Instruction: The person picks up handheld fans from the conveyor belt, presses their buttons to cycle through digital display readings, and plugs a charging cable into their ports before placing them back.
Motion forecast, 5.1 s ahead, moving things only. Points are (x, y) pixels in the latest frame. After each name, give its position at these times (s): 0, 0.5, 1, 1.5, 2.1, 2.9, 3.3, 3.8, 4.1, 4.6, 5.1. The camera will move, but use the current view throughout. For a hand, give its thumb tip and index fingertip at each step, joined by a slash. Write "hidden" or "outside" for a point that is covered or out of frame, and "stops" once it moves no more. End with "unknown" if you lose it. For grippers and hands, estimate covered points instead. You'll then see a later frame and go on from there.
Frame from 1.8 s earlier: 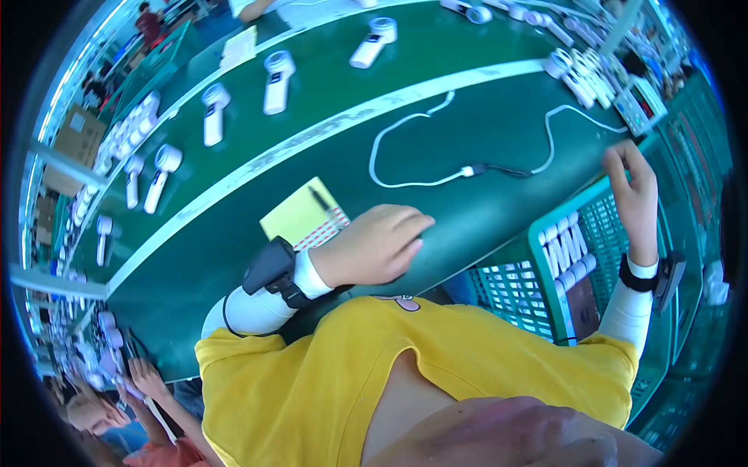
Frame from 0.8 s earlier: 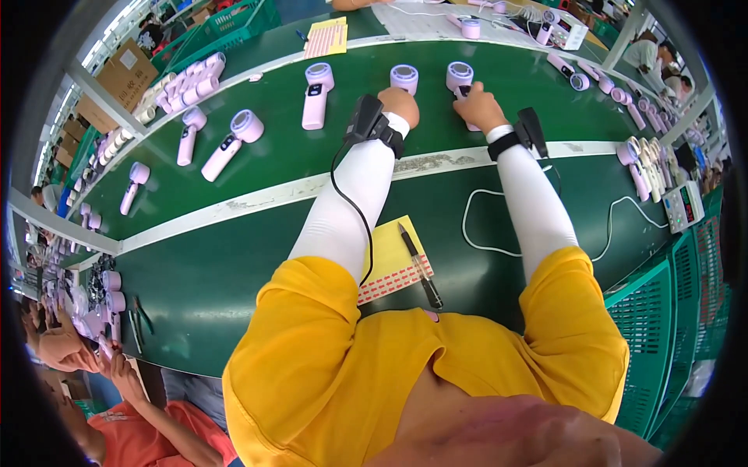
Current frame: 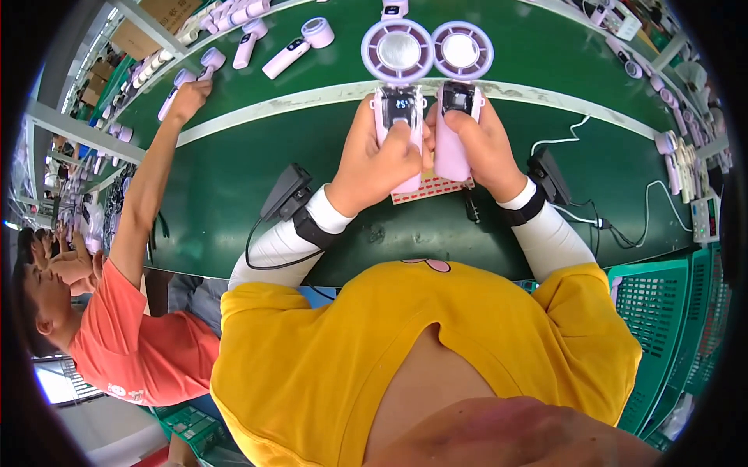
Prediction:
lilac handheld fan: (458, 103) (460, 127) (464, 129) (460, 131) (462, 135) (464, 137) (455, 142) stops
lilac handheld fan: (399, 107) (404, 129) (410, 129) (407, 129) (381, 129) stops
left hand: (408, 138)/(412, 106) (416, 164)/(413, 130) (420, 166)/(416, 132) (418, 167)/(415, 133) (381, 164)/(384, 130) (373, 175)/(376, 135) unknown
right hand: (451, 111)/(440, 105) (457, 136)/(444, 125) (461, 143)/(447, 126) (459, 148)/(445, 127) (466, 152)/(442, 131) (470, 155)/(444, 128) (465, 161)/(437, 133) unknown

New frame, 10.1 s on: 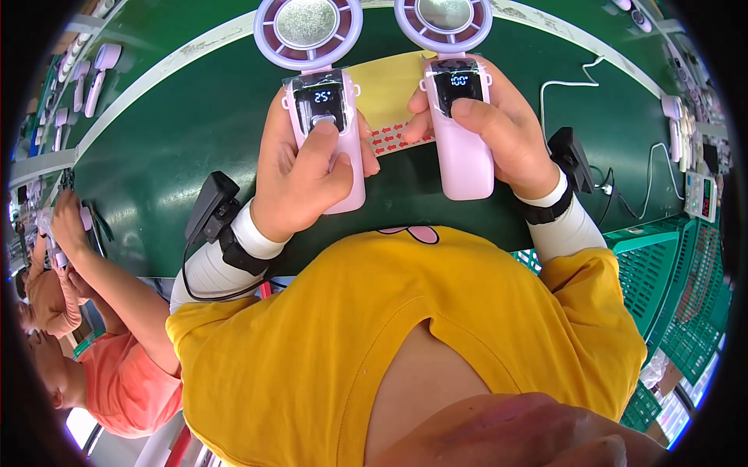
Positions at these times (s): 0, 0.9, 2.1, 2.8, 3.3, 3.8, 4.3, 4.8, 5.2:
lilac handheld fan: (457, 88) (490, 51) (453, 46) (453, 70) stops
lilac handheld fan: (321, 103) (242, 102) (215, 69) (215, 59) stops
lilac handheld fan: hidden hidden outside outside outside outside outside hidden (85, 103)
left hand: (342, 141)/(338, 86) (289, 143)/(284, 80) (234, 85)/(238, 70) (170, 19)/(173, 27) (172, 40)/(180, 39) (176, 40)/(185, 39) (176, 37)/(184, 37) (320, 20)/outside (155, 88)/(172, 54)
right hand: (465, 104)/(429, 65) (487, 19)/(481, 36) (462, 23)/(468, 35) outside outside outside outside outside (340, 46)/outside

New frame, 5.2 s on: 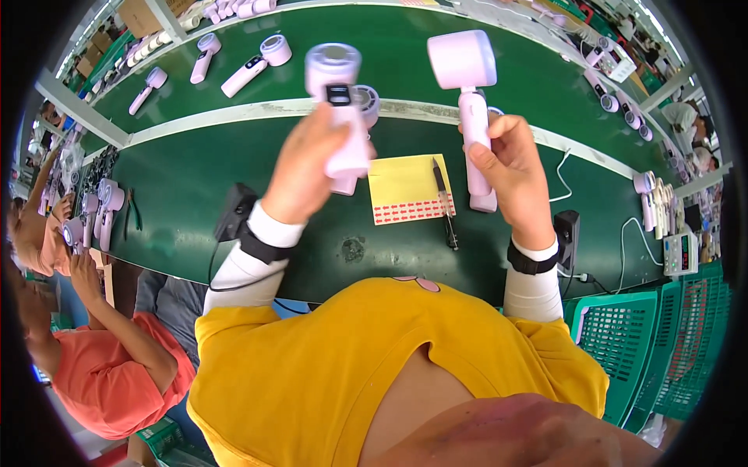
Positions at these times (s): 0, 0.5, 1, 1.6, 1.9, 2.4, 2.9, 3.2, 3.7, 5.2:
lilac handheld fan: (472, 111) (498, 148) (497, 153) (497, 154) (497, 155) (476, 121) (444, 100) (459, 106) (481, 180) (476, 181)
lilac handheld fan: (340, 107) (324, 148) stops
white charging cable: (566, 193) (566, 193) (566, 193) (566, 193) (566, 193) (566, 193) (528, 205) (539, 187) hidden (515, 232)
left hand: (351, 131)/(357, 116) (319, 159)/(316, 163) (301, 143)/(305, 152) (301, 145)/(303, 145) (298, 145)/(299, 140) (490, 183)/(486, 159) (453, 157)/(448, 128) (459, 167)/(460, 133) (451, 209)/(456, 161) (448, 206)/(446, 138)
right hand: (465, 159)/(473, 125) (484, 163)/(475, 129) (497, 165)/(480, 132) (496, 171)/(480, 133) (494, 175)/(479, 134) (539, 106)/(507, 103) (559, 122)/(555, 127) (565, 60)/(535, 38) (596, 95)/(491, 67) (580, 122)/(517, 71)

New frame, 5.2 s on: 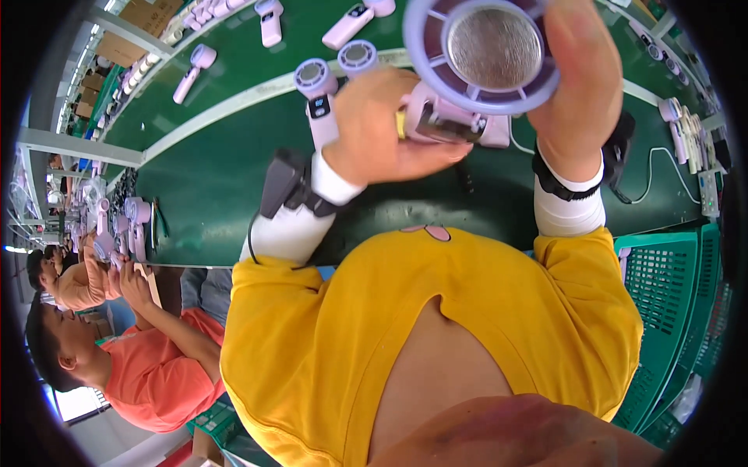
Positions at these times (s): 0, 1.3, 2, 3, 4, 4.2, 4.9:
lilac handheld fan: (467, 99) (411, 118) (414, 57) (159, 352) outside outside (69, 262)
white charging cable: (518, 146) (474, 127) (443, 141) (513, 135) (505, 118) (509, 125) (535, 77)
left hand: (450, 136)/(429, 63) (368, 81)/(387, 49) (456, 119)/(410, 40) (169, 445)/(83, 335) (388, 56)/(408, 18) (408, 59)/(411, 15) (169, 306)/(110, 191)
right hand: outside (433, 185)/outside (392, 81)/outside (450, 17)/(445, 15) (442, 27)/(461, 54) (445, 25)/(464, 52) outside

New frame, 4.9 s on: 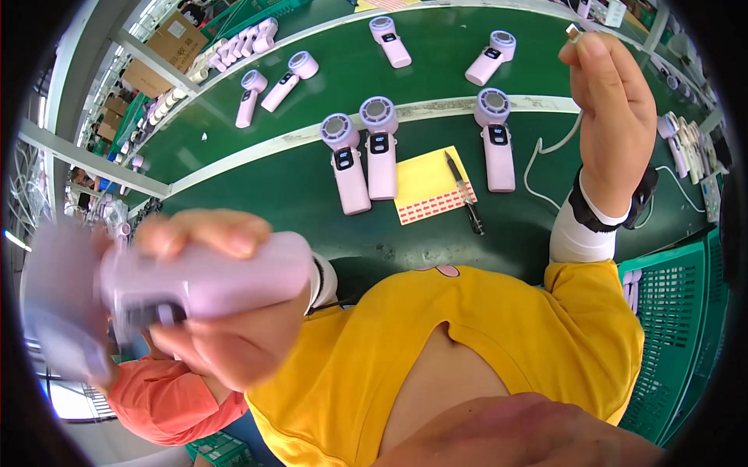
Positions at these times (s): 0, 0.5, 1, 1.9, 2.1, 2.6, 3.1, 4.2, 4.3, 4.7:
lilac handheld fan: (158, 292) (334, 55) (365, 65) (365, 65) (365, 65) (365, 65) (365, 65) hidden hidden hidden
lilac handheld fan: (345, 162) (345, 162) (345, 162) (471, 131) (463, 171) (356, 110) (202, 362) (430, 102) (432, 104) (399, 108)
white charging cable: (536, 152) (555, 148) (561, 141) (509, 170) (511, 172) (513, 176) (451, 97) (459, 108) (458, 110) (446, 113)
left hand: (294, 331)/(269, 251) (347, 65)/(347, 61) (341, 95)/(328, 95) (462, 179)/(437, 147) (467, 174)/(452, 130) (331, 140)/(388, 101) (262, 415)/(157, 350) (421, 154)/(434, 92) (424, 153)/(431, 87) (405, 143)/(389, 69)
right hand: (597, 53)/(570, 43) (686, 100)/(659, 80) (695, 105)/(663, 85) (558, 92)/(483, 50) (505, 91)/(452, 80) (494, 74)/(481, 66) (456, 111)/(460, 108) (459, 123)/(465, 133) (457, 123)/(459, 129) (466, 118)/(462, 120)

